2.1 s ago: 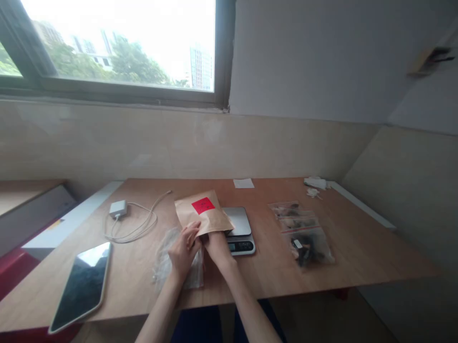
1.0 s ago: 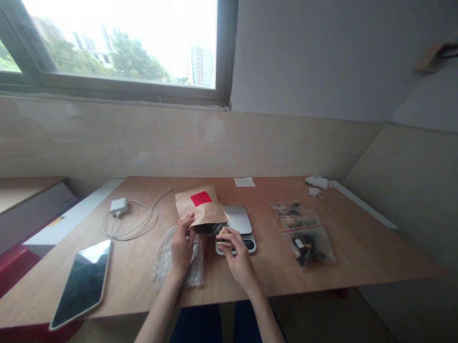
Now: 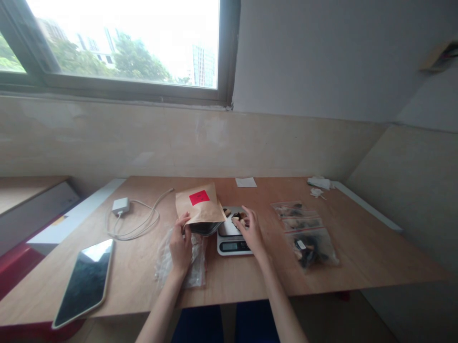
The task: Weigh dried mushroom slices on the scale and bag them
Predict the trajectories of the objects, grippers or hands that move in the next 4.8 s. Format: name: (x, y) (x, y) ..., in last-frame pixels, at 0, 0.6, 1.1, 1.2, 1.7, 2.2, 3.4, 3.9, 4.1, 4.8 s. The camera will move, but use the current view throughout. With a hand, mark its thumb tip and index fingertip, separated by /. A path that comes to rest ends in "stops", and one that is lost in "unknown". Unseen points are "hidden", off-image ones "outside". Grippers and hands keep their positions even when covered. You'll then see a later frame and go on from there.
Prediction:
right hand: (237, 219)/(241, 207) (237, 225)/(229, 219) (247, 220)/(244, 218) (247, 221)/(243, 219) (192, 232)/(188, 222) (191, 233)/(187, 218) (204, 237)/(195, 230) (233, 233)/(230, 236) (230, 232)/(224, 236) (206, 240)/(197, 234)

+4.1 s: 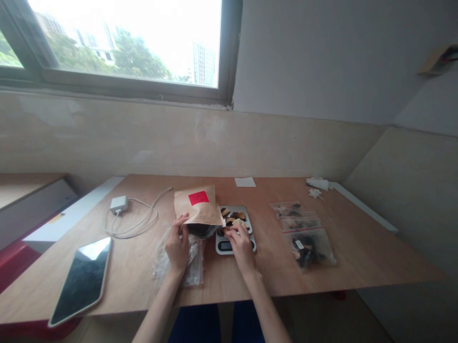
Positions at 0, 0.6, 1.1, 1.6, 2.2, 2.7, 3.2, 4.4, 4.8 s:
single pale mushroom slice: hidden hidden hidden hidden hidden hidden (212, 238) (260, 227) (264, 233)
right hand: (229, 231)/(223, 236) (205, 240)/(195, 234) unknown

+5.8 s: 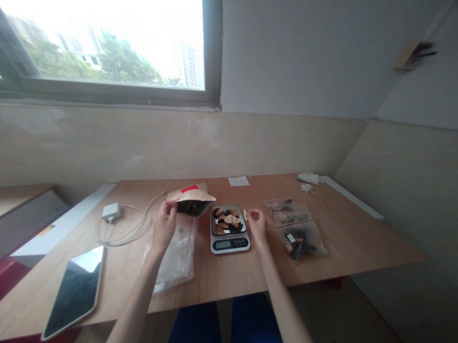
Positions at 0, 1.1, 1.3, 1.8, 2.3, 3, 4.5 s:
brown paper pouch with red label: (190, 199) (190, 195) (190, 194) (187, 185) (184, 182) stops
clear zip bag: hidden hidden hidden (175, 256) (182, 253) (184, 241) (202, 219)
left hand: (176, 204)/(178, 203) (178, 197)/(175, 196) (176, 195)/(175, 194) (168, 172)/(168, 170) (184, 217)/(182, 218) (196, 245)/(193, 254) (193, 222)/(195, 215)
right hand: (247, 211)/(250, 212) (250, 216)/(247, 217) (231, 235)/(226, 238) (192, 286)/(188, 268) (194, 276)/(189, 273) (202, 255)/(200, 251) (235, 234)/(232, 226)

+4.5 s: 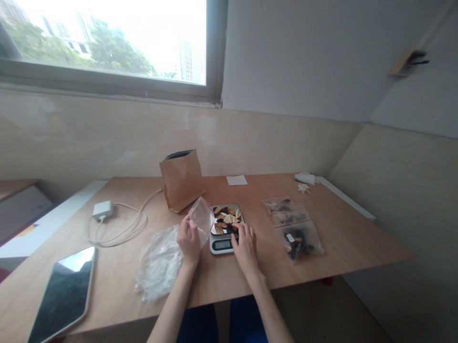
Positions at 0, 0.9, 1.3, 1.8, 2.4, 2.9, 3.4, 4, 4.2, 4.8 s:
dried mushroom slices: (226, 219) (227, 217) (228, 216) (224, 216) (227, 215) (228, 216) (209, 218) (219, 218) (221, 218) (205, 216)
left hand: (191, 222)/(193, 214) (192, 223)/(196, 217) (192, 223)/(197, 223) (192, 223)/(196, 216) (193, 223)/(196, 215) (193, 222)/(197, 217) (190, 221)/(193, 213) (183, 221)/(187, 212) stops
right hand: (235, 234)/(231, 226) (220, 235)/(214, 227) (224, 225)/(220, 224) (227, 215)/(225, 207) (230, 219)/(230, 212) (230, 214)/(227, 209) (208, 211)/(202, 202) (217, 221)/(215, 212) (220, 221)/(217, 213) (209, 206)/(200, 200)

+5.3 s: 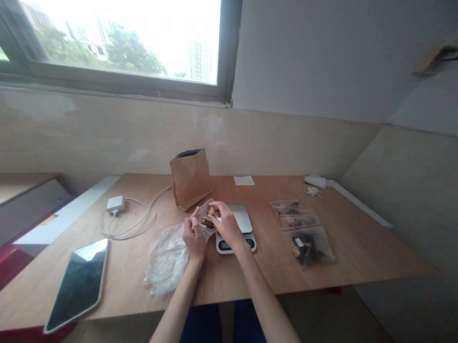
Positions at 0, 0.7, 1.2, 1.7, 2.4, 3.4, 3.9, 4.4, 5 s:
clear zip bag: (207, 220) (207, 219) (209, 220) (213, 222) (219, 213) (231, 252) (230, 252) (233, 256) (236, 256)
dried mushroom slices: (212, 215) (208, 218) (209, 221) (211, 226) (220, 215) (231, 259) (231, 256) (234, 260) (237, 260)
left hand: (193, 218)/(197, 210) (192, 220)/(197, 211) (193, 222)/(198, 212) (195, 229)/(200, 234) (211, 227)/(217, 221) (208, 239)/(210, 243) (207, 237)/(210, 239) (210, 238)/(212, 241) (214, 239)/(216, 243)
right hand: (211, 214)/(208, 206) (224, 214)/(219, 209) (231, 211)/(231, 215) (234, 222)/(229, 219) (228, 230)/(231, 220) (256, 230)/(252, 226) (251, 241)/(246, 241) (259, 242)/(251, 241) (263, 243)/(258, 243)

